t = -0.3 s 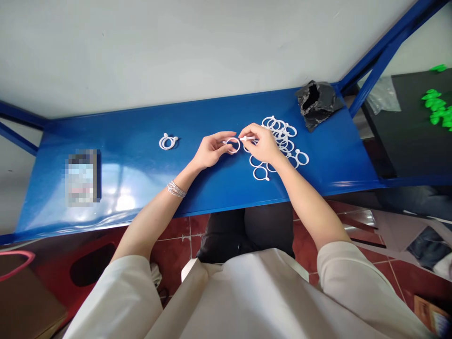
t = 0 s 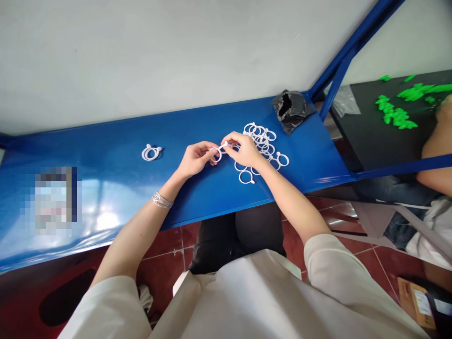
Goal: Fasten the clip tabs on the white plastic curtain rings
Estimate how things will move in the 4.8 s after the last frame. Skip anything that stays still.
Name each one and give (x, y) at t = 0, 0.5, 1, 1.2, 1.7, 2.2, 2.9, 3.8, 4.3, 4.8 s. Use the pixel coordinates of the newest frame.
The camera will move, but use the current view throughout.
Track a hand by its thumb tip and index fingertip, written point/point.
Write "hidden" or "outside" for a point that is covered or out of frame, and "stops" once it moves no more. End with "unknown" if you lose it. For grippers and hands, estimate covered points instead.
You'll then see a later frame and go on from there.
white plastic curtain ring: (227, 144) (224, 149) (225, 150) (226, 150) (227, 150) (221, 152) (222, 149) (221, 156) (222, 154) (227, 141)
left hand: (220, 150)/(219, 150) (220, 153)/(218, 152) (219, 147)/(217, 152) (220, 149)/(218, 157) (220, 156)/(217, 147) (217, 149)/(210, 151) (218, 153)/(209, 144) (219, 159)/(213, 155) (218, 148)/(212, 153) (211, 145)/(216, 143)
right hand: (224, 146)/(222, 147) (223, 145)/(222, 147) (224, 145)/(222, 141) (225, 146)/(224, 146) (223, 147)/(220, 141) (217, 150)/(226, 152) (213, 151)/(224, 152) (214, 160)/(227, 161) (215, 157)/(225, 157) (216, 145)/(223, 144)

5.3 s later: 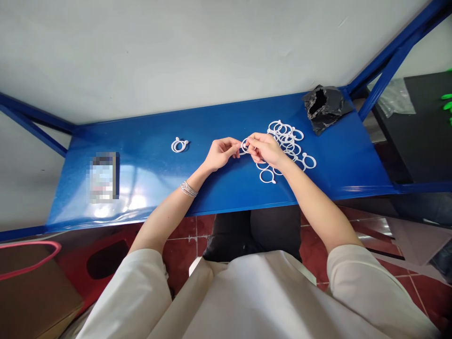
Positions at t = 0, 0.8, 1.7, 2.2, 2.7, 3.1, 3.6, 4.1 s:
white plastic curtain ring: (242, 149) (240, 150) (240, 153) (223, 141) (184, 141) (179, 146) (172, 153) (172, 153)
white plastic curtain ring: (246, 144) (246, 148) (245, 156) (227, 141) (192, 142) (186, 143) (175, 145) (175, 145)
white plastic curtain ring: hidden hidden (256, 145) (256, 145) (253, 146) (251, 143) (243, 155) (241, 152)
left hand: (243, 145)/(242, 148) (236, 143)/(239, 143) (240, 146)/(238, 148) (224, 132)/(217, 136) (182, 128)/(180, 129) (180, 126)/(174, 126) (247, 151)/(242, 152) (242, 152)/(236, 159)
right hand: (240, 135)/(248, 144) (242, 138)/(241, 142) (235, 157)/(238, 155) (250, 133)/(249, 131) (252, 144)/(251, 143) (250, 137)/(251, 140) (238, 152)/(240, 144) (234, 159)/(241, 158)

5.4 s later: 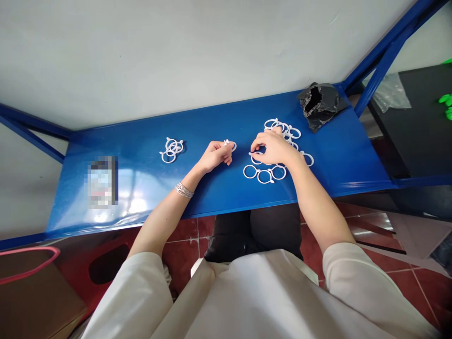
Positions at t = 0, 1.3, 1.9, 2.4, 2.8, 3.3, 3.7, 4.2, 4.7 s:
white plastic curtain ring: (257, 157) (248, 157) (244, 152) (238, 149) (234, 146) (241, 146) stops
left hand: (238, 143)/(222, 158) (242, 154)/(239, 154) (239, 158)/(227, 167) (234, 148)/(227, 154) (236, 146)/(233, 160) (237, 146)/(233, 147) (240, 155)/(234, 152) (240, 153)/(234, 156) (242, 155)/(240, 155)
right hand: (252, 152)/(253, 155) (233, 157)/(242, 153) (230, 161)/(247, 159) (243, 162)/(242, 156) (243, 146)/(239, 133) (237, 142)/(241, 142) stops

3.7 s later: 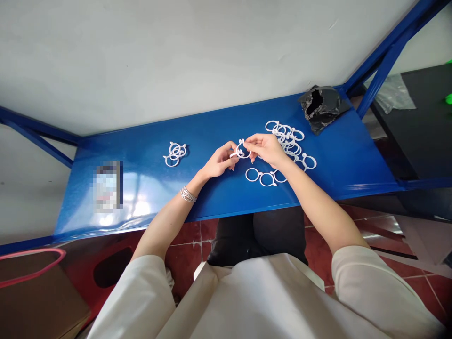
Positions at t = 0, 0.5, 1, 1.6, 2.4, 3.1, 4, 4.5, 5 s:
white plastic curtain ring: (236, 153) (235, 153) (235, 153) (231, 146) (233, 144) (237, 150) (236, 160) (186, 148) (181, 149)
white plastic curtain ring: (244, 150) (244, 149) (244, 150) (241, 150) (239, 151) (241, 150) (238, 150) (210, 151) (185, 152)
left hand: (242, 158)/(236, 155) (243, 156)/(237, 159) (244, 158)/(242, 158) (231, 139)/(231, 143) (231, 141)/(226, 139) (236, 146)/(230, 145) (244, 156)/(242, 154) (188, 141)/(184, 143) (173, 134)/(161, 140)

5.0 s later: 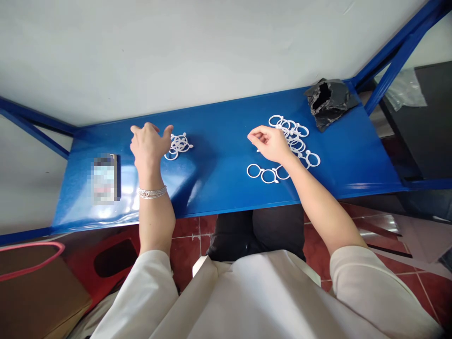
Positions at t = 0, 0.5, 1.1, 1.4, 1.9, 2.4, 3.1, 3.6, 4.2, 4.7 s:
white plastic curtain ring: (254, 170) (249, 168) (244, 166) (247, 159) (242, 151) (242, 145) (240, 155) (238, 146) (240, 148) (238, 145)
white plastic curtain ring: (268, 176) (268, 176) (253, 171) (251, 172) stops
white plastic curtain ring: hidden hidden (274, 134) (269, 138) (266, 135) (255, 153) (252, 165) (256, 164) (251, 156) (247, 148)
left hand: (173, 126)/(160, 132) (266, 176)/(253, 178) (248, 166)/(246, 167) (245, 164)/(246, 164) (246, 156)/(238, 156) (248, 149)/(242, 151) (253, 160)/(228, 162) (246, 143)/(238, 162) (253, 151)/(241, 153) (248, 149)/(241, 150)
right hand: (246, 136)/(247, 139) (265, 128)/(265, 128) (267, 130)/(267, 130) (269, 132)/(265, 133) (269, 130)/(262, 129) (246, 139)/(242, 137) (244, 133)/(249, 155) (244, 162)/(248, 151) (244, 152)/(249, 149) (243, 148)/(246, 144)

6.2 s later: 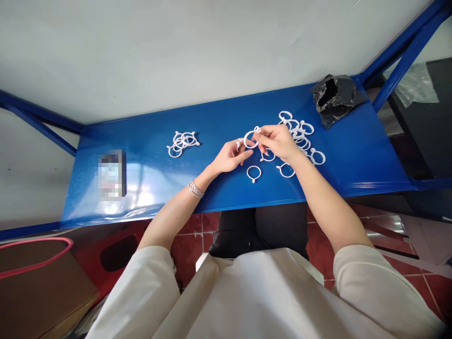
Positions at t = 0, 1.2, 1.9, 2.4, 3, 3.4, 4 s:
white plastic curtain ring: (239, 145) (237, 139) (246, 145) (251, 144) (252, 146) (242, 139) (240, 138)
white plastic curtain ring: (251, 139) (247, 142) (248, 152) (257, 147) (258, 148) (249, 138) (250, 133)
left hand: (254, 151)/(254, 147) (235, 130)/(232, 134) (244, 140)/(244, 149) (247, 141)/(246, 141) (250, 143)/(246, 144) (236, 132)/(235, 135) (232, 132)/(230, 135)
right hand: (249, 136)/(256, 144) (242, 135)/(249, 140) (241, 159)/(239, 144) (246, 152)/(251, 148) (243, 150)/(248, 150) (239, 154)/(241, 136) (249, 135)/(255, 136)

